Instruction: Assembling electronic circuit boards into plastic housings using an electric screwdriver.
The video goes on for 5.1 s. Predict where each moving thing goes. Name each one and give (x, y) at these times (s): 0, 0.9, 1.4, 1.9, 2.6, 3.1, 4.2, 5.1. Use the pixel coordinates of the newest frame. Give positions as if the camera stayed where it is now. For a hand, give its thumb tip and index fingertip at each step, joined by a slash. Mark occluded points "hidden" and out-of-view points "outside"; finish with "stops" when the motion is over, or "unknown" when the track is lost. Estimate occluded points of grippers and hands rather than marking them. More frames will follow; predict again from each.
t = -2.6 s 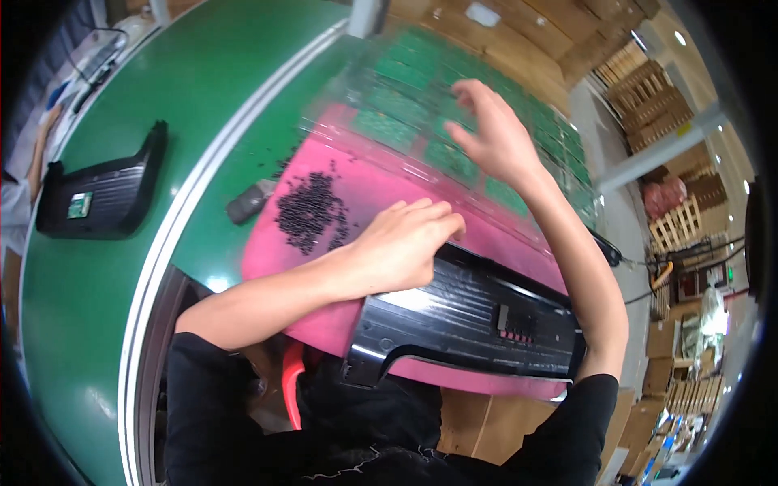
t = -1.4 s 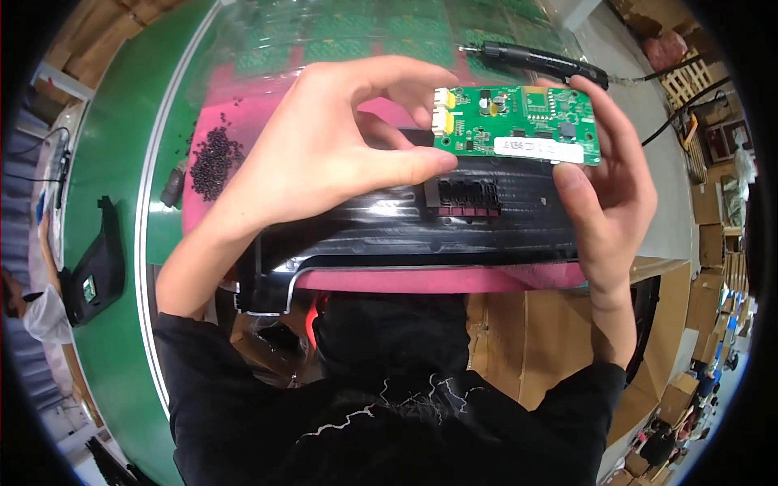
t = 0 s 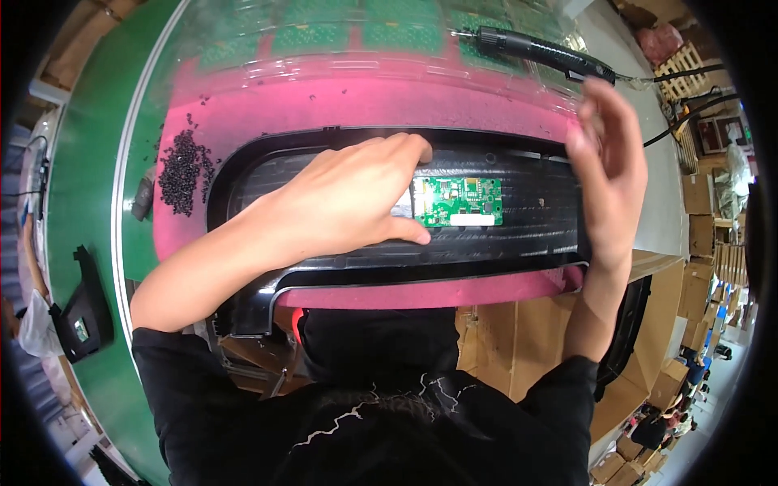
green circuit board: (458, 202) (431, 180) stops
black electric screwdriver: (541, 52) (542, 16) (553, 115) (560, 152) (531, 155) (535, 101) (509, 64) (496, 123)
left hand: (417, 233)/(421, 157) (432, 166)/(428, 113) (405, 178)/(411, 160) (400, 153)/(402, 149) (408, 183)/(407, 166) (384, 166)/(376, 160) (373, 198)/(377, 180) (385, 180)/(375, 161)
right hand: (568, 131)/(586, 85) (500, 59)/(589, 6) (663, 106)/(606, 48) (699, 167)/(659, 107) (685, 218)/(653, 138) (651, 107)/(588, 57) (551, 32)/(506, 29) (649, 105)/(590, 75)

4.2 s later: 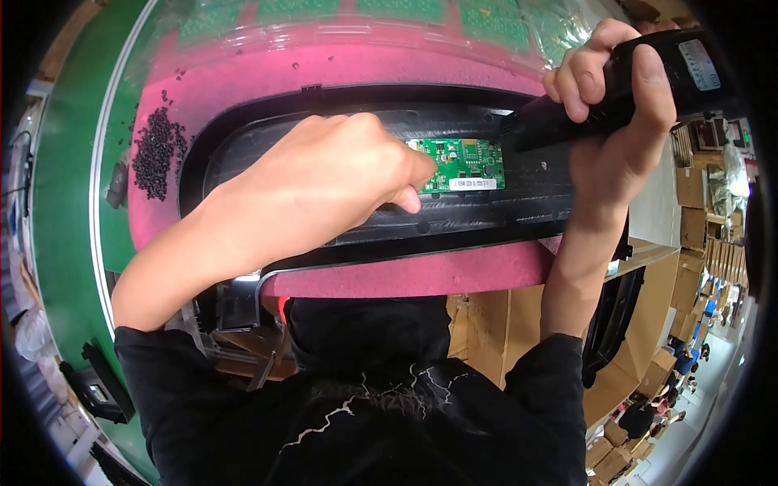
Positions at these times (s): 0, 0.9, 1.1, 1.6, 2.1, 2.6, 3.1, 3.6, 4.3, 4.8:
black electric screwdriver: (614, 94) (592, 166) (585, 167) (574, 156) (570, 153) (490, 40) (562, 138) (541, 153) (457, 115) (553, 176)
left hand: (396, 196)/(399, 172) (415, 179)/(403, 156) (406, 175)/(400, 149) (399, 156)/(401, 135) (368, 121)/(368, 107) (349, 153)/(357, 128) (384, 148)/(382, 137) (394, 164)/(409, 149) (356, 137)/(397, 80) (391, 168)/(410, 140)
right hand: (655, 65)/(593, 31) (728, 199)/(686, 136) (724, 194)/(678, 126) (711, 184)/(658, 109) (703, 206)/(638, 86) outside (740, 218)/(674, 82) (728, 221)/(634, 71) (487, 150)/(409, 69) (716, 292)/(676, 141)

